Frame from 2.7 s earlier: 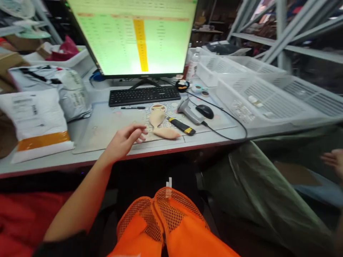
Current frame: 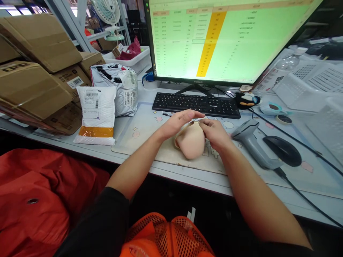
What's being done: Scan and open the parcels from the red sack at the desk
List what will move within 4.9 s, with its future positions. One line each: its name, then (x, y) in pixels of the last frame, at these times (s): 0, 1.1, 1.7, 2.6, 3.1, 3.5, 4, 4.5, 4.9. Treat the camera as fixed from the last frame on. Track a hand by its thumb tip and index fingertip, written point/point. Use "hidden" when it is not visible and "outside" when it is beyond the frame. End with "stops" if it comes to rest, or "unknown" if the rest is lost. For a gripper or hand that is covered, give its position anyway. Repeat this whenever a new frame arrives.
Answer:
beige adhesive bra cups: (191, 140) (189, 116) (186, 114) (190, 139) stops
left hand: (198, 111)/(202, 116) (185, 107)/(183, 113) (178, 102)/(181, 107) (174, 107)/(173, 105) stops
right hand: (195, 124)/(199, 129) (195, 119)/(202, 114) (185, 126)/(189, 117) (273, 148)/(278, 137) (274, 149)/(275, 139) stops

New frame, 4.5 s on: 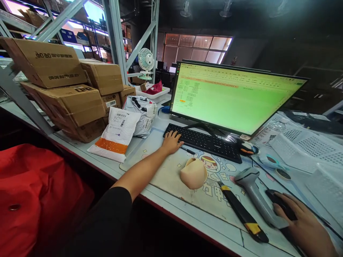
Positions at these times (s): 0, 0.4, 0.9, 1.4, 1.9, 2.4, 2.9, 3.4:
left hand: (183, 141)/(180, 135) (183, 142)/(181, 135) (182, 142)/(180, 135) (182, 142)/(180, 135) (182, 142)/(180, 135) (182, 142)/(180, 135) (183, 142)/(183, 137) (196, 180)/(188, 165)
right hand: (274, 202)/(271, 194) (273, 202)/(272, 192) (274, 202)/(272, 193) (275, 202)/(273, 193) (276, 203)/(275, 195) (276, 204)/(276, 195) (278, 202)/(272, 192) (286, 201)/(284, 193)

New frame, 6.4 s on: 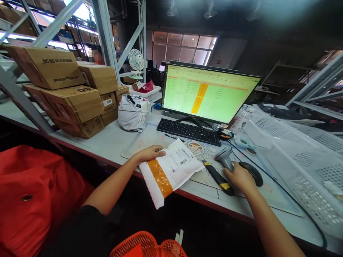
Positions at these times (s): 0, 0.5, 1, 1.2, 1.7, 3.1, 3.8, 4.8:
white padded mailer with orange tape: (170, 170) (170, 172) (169, 174) (170, 175) (169, 174) (171, 165) (172, 166) (171, 160)
gray barcode scanner: (226, 160) (223, 154) (219, 149) (224, 158) hidden (220, 163) stops
black and yellow utility knife: (218, 178) (218, 178) (218, 178) (218, 178) (218, 178) (218, 162) (223, 164) (217, 176)
left hand: (167, 154)/(166, 155) (166, 156)/(168, 155) (166, 156)/(167, 155) (166, 156)/(167, 155) (166, 156)/(167, 155) (160, 166)/(159, 153) (162, 170)/(158, 148) (170, 146)/(168, 147)

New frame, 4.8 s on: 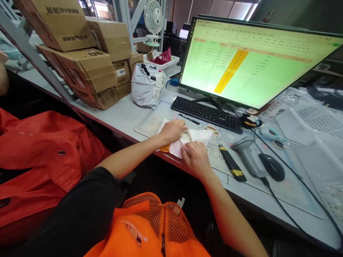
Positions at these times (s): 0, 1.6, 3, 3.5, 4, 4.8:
white padded mailer with orange tape: (183, 140) (174, 159) hidden hidden hidden hidden
gray barcode scanner: (249, 156) (249, 156) (249, 156) (249, 147) (241, 152) (256, 145)
yellow and white product pouch: hidden (177, 107) (185, 144) (184, 143) (182, 143) (185, 146)
left hand: (184, 126)/(182, 127) (159, 112)/(165, 104) (194, 162)/(199, 145) (193, 164)/(201, 149) (193, 165)/(201, 150) (172, 133)/(169, 128)
right hand: (183, 148)/(183, 153) (185, 157)/(191, 145) unknown

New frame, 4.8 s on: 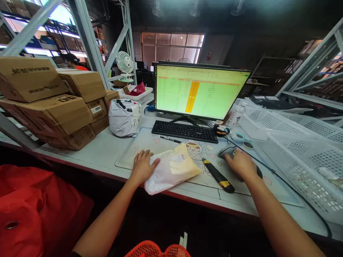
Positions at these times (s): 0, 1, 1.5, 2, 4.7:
gray barcode scanner: (228, 153) (233, 162) (233, 162) (233, 162) (241, 160)
yellow and white product pouch: (171, 169) (164, 210) hidden hidden hidden
bulky gray-white plastic parcel: (125, 118) (125, 118) (125, 118) (125, 117) (158, 168)
left hand: (156, 158)/(153, 153) (154, 168)/(149, 173) unknown
right hand: (227, 154)/(233, 154) (168, 205)/(173, 197) unknown

